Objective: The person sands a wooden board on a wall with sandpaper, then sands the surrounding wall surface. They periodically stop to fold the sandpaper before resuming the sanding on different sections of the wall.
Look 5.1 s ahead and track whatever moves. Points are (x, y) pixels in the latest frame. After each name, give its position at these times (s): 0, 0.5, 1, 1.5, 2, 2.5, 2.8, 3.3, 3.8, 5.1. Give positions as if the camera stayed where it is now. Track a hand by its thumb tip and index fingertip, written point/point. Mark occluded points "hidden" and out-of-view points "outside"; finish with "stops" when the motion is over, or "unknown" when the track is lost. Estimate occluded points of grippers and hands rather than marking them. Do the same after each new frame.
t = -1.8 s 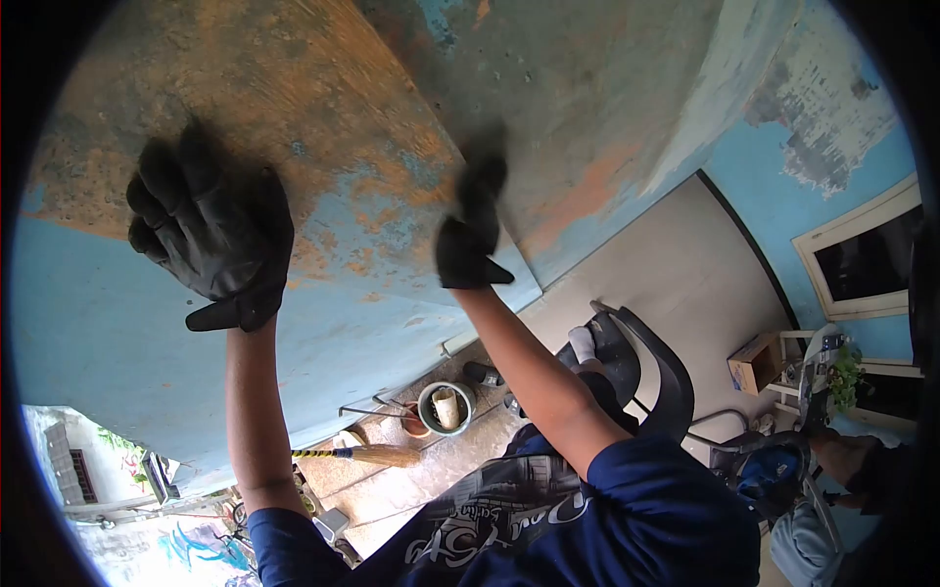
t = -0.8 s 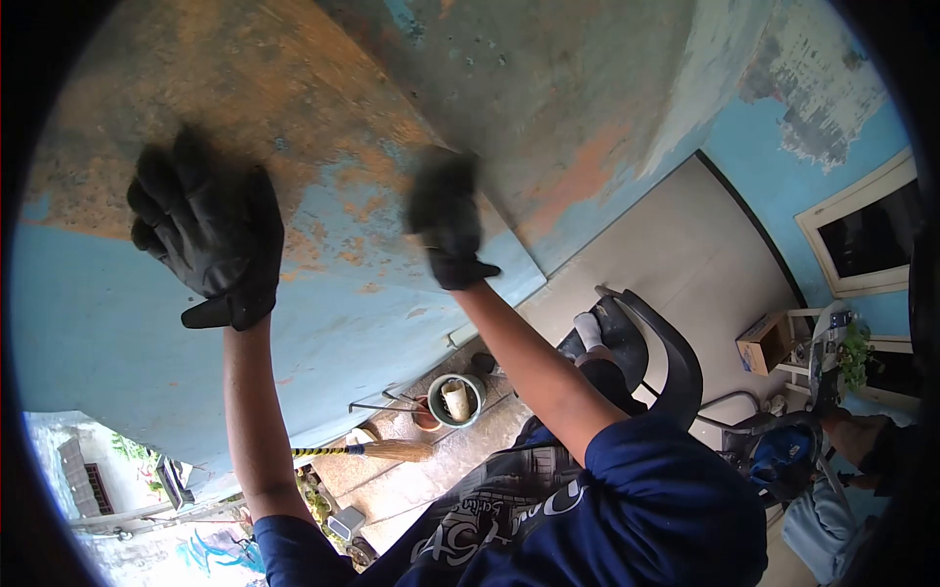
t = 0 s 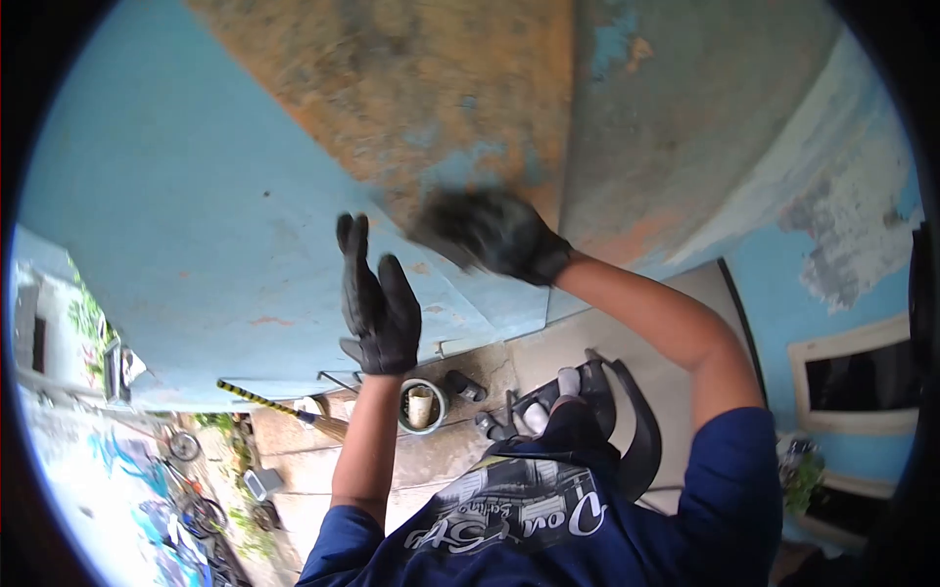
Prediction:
dark folded sandpaper sheet: (448, 227) (444, 257) (462, 272) (467, 287) (308, 207) (451, 151) (491, 197) (530, 184) (542, 305) (516, 233)
left hand: (385, 257)/(364, 219) (446, 334)/(430, 314) (446, 363)/(431, 347) (466, 340)/(482, 337) (359, 243)/(293, 212) (470, 172)/(454, 132) (499, 211)/(493, 183) (540, 208)/(539, 182) (559, 338)/(556, 309) (467, 245)/(444, 186)
right hand: (466, 206)/(435, 188) (451, 196)/(430, 176) (467, 209)/(446, 198) (487, 268)/(465, 254) (538, 286)/(536, 219) (581, 153)/(600, 88) (555, 96)/(575, 38) (626, 96)/(604, 61) (552, 300)/(535, 306) (506, 252)/(518, 226)

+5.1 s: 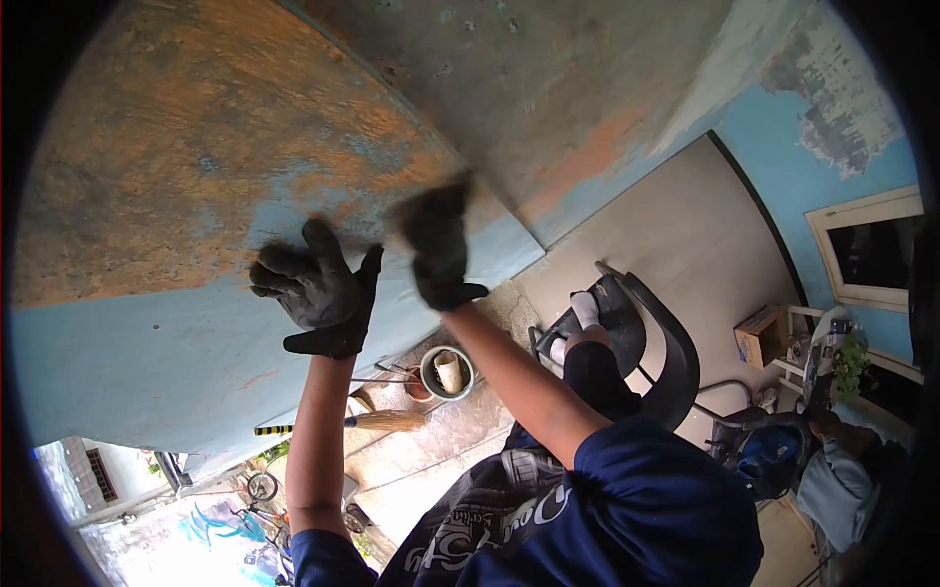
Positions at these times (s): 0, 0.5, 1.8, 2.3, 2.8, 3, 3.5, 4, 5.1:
dark folded sandpaper sheet: (429, 213) (479, 219) (431, 232) (469, 251) (463, 243) (429, 295) (257, 391) (246, 248) (344, 275)
left hand: (375, 255)/(304, 217) (378, 251)/(310, 218) (381, 250)/(312, 219) (323, 300)/(303, 263) (369, 328)/(320, 303) (393, 329)/(366, 318) (283, 408)/(269, 398) (300, 182)/(238, 222) (368, 242)/(328, 260)
right hand: (429, 236)/(425, 206) (449, 229)/(457, 203) (443, 253)/(447, 219) (442, 256)/(432, 242) (445, 261)/(443, 252) (450, 301)/(448, 292) (486, 215)/(454, 173) unknown

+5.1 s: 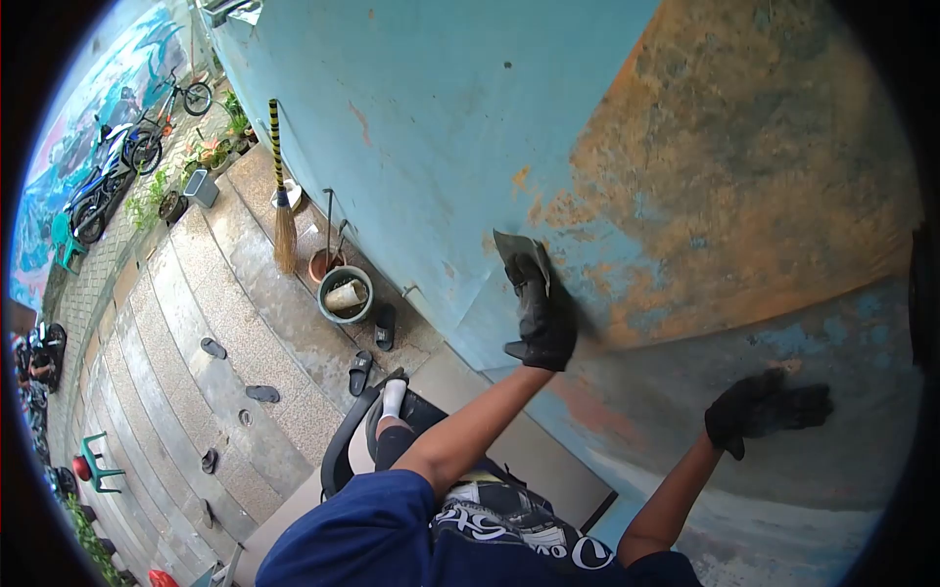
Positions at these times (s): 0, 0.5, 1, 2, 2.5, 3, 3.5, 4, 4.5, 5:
dark folded sandpaper sheet: (521, 257) (550, 127) (565, 95) (537, 136) (536, 196) (525, 206) (534, 195) (510, 216) (473, 120) (475, 286)
left hand: (552, 279)/(537, 243) (572, 192)/(558, 136) (591, 169)/(570, 102) (532, 178)/(537, 131) (519, 232)/(537, 187) (524, 240)/(535, 197) (529, 225)/(535, 184) (498, 242)/(508, 214) (453, 162)/(435, 107) (460, 307)/(476, 283)
right hand: (782, 370)/(825, 388) (785, 370)/(825, 384) (785, 366)/(828, 370) (729, 264)/(802, 315) (741, 310)/(783, 330) (732, 275)/(795, 315) (728, 271)/(791, 320) (723, 260)/(794, 317) (725, 270)/(789, 315) (573, 326)/(624, 343)

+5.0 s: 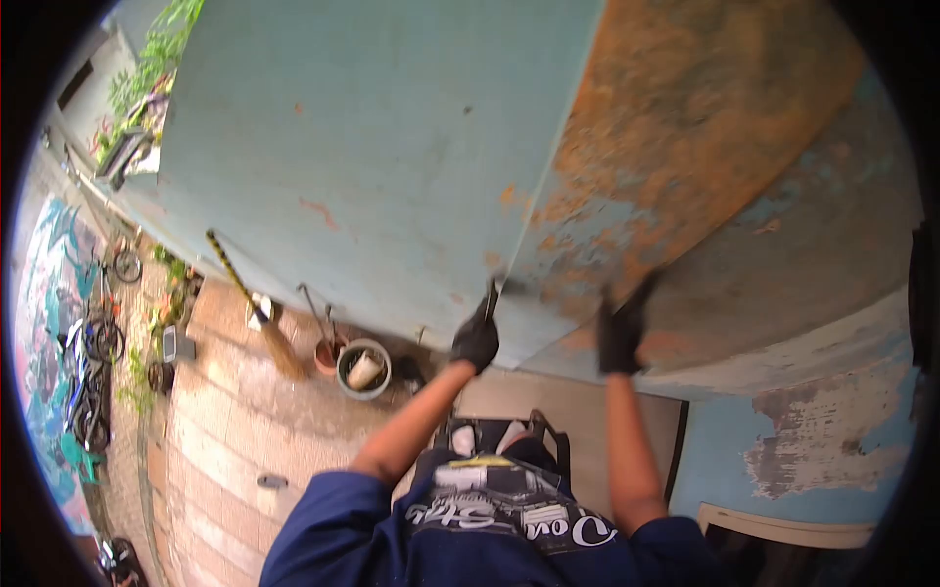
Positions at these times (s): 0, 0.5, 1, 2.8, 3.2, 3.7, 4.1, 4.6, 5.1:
dark folded sandpaper sheet: (495, 298) (619, 361) (893, 239) hidden hidden hidden hidden hidden hidden
left hand: (493, 322)/(495, 295) (597, 393)/(608, 368) (756, 223)/(773, 149) (730, 203)/(748, 159) (754, 207)/(770, 172) (764, 198)/(780, 169) (757, 199)/(769, 168) (755, 194)/(767, 170) (746, 196)/(756, 166)
right hand: (602, 286)/(643, 277) (597, 354)/(593, 357) (875, 209)/(886, 217) unknown

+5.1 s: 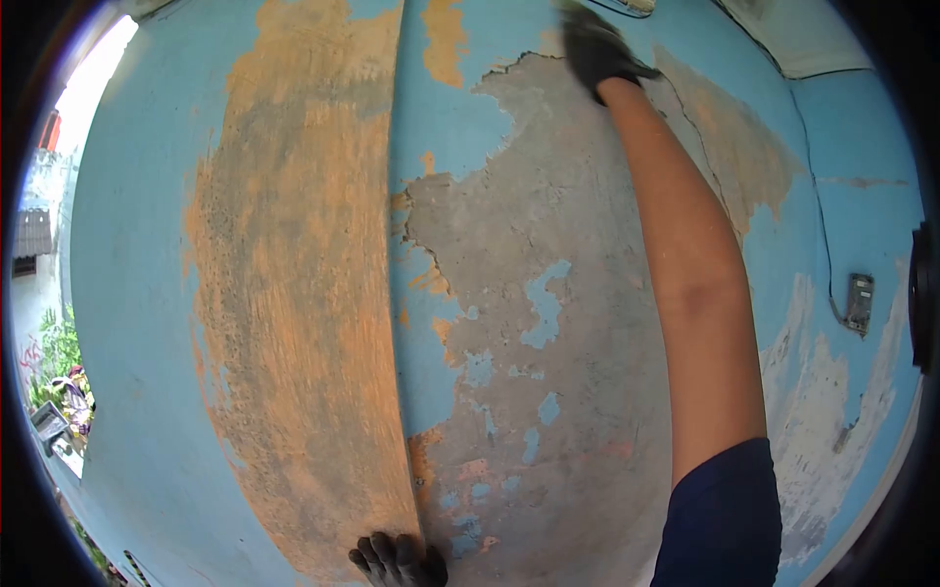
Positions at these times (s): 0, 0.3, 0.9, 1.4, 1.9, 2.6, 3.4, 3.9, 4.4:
dark folded sandpaper sheet: (574, 18) (606, 23) outside (437, 18) outside (461, 57) (580, 68) (531, 69) (532, 60)
right hand: (571, 36)/(572, 20) (568, 32)/(569, 8) (487, 18)/outside (473, 45)/outside (456, 44)/outside (479, 92)/(460, 46) (567, 110)/(581, 92) (581, 83)/(586, 68) (567, 48)/(545, 44)

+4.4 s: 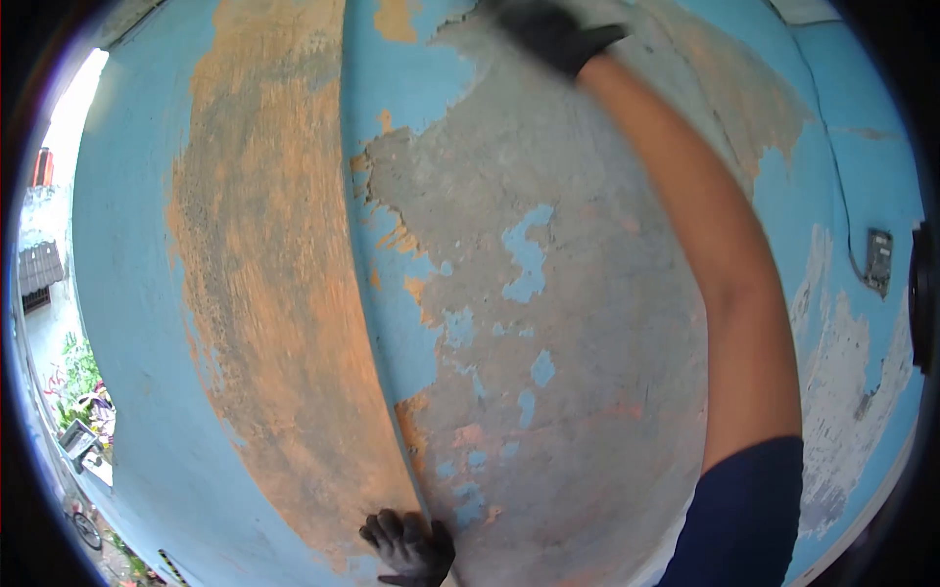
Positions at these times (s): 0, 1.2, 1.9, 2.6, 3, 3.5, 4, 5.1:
dark folded sandpaper sheet: (499, 7) (442, 112) (642, 23) (407, 28) (418, 50) outside outside (428, 228)
right hand: outside (466, 160)/(447, 130) (569, 25)/(597, 13) (435, 26)/outside (462, 45)/(461, 4) (499, 18)/outside (522, 5)/outside (506, 148)/(512, 112)

